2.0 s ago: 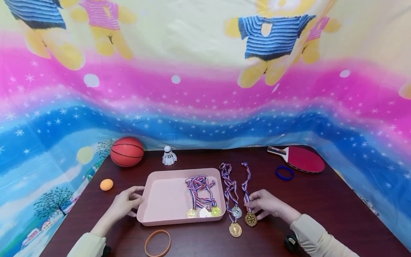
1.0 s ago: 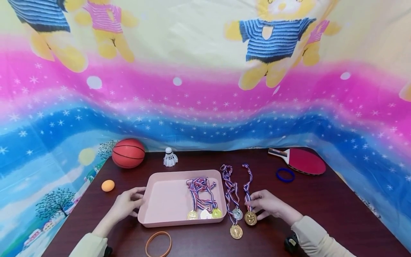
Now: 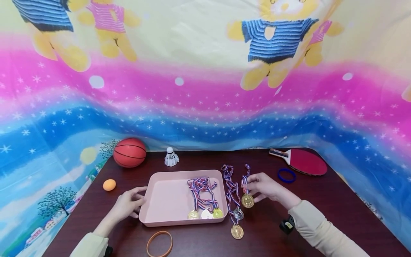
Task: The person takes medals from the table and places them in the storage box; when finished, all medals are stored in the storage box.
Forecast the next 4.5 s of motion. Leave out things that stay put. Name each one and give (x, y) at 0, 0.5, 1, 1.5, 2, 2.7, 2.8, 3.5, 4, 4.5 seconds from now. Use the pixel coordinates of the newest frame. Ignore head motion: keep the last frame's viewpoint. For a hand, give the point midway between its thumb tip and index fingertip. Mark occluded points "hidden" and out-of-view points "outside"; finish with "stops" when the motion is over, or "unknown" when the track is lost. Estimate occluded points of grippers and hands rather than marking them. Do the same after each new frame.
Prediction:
gold medal with striped ribbon: (248, 201) (247, 179) (237, 173) (221, 173) (195, 170) (186, 204) (185, 207) (180, 217) stops
right hand: (241, 186) (240, 166) (229, 158) (213, 158) (192, 156) (181, 191) (180, 195) (177, 206) stops

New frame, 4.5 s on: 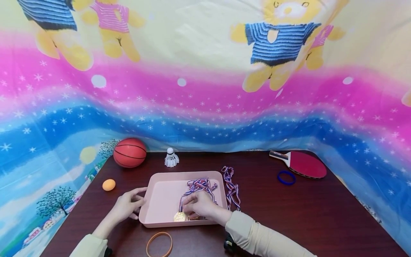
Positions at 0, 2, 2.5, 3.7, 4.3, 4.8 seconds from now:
silver medal with striped ribbon: (239, 216) (239, 216) (238, 216) (240, 213) (241, 203) (236, 186)
right hand: (180, 207) (235, 204) (234, 205) (236, 203) (236, 191) (234, 174)

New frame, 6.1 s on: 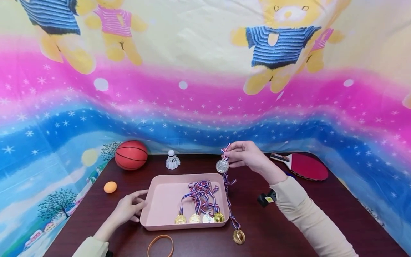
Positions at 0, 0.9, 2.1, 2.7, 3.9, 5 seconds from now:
silver medal with striped ribbon: (222, 166) (223, 148) (186, 192) (174, 211) (170, 220) (167, 221)
right hand: (223, 154) (223, 134) (184, 179) (172, 200) (168, 211) (168, 213)

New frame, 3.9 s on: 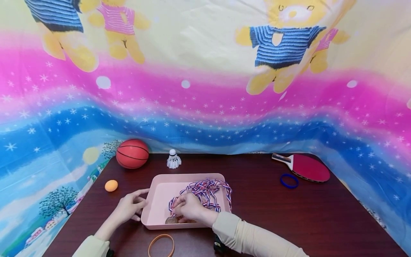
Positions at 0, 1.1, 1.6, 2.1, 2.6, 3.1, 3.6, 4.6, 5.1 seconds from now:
right hand: (170, 211) (169, 212) (175, 212) (187, 200) (223, 193) (235, 214) (227, 220) (233, 215) (232, 214)

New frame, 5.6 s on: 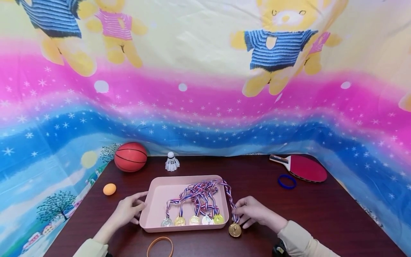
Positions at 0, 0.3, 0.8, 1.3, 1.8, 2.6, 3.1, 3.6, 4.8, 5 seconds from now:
bronze-gold medal with striped ribbon: (235, 230) (232, 216) (222, 196) (207, 180) (191, 176) (166, 196) (162, 214) (156, 222) stops
right hand: (229, 212) (227, 199) (218, 181) (203, 164) (187, 160) (165, 182) (161, 200) (157, 208) stops

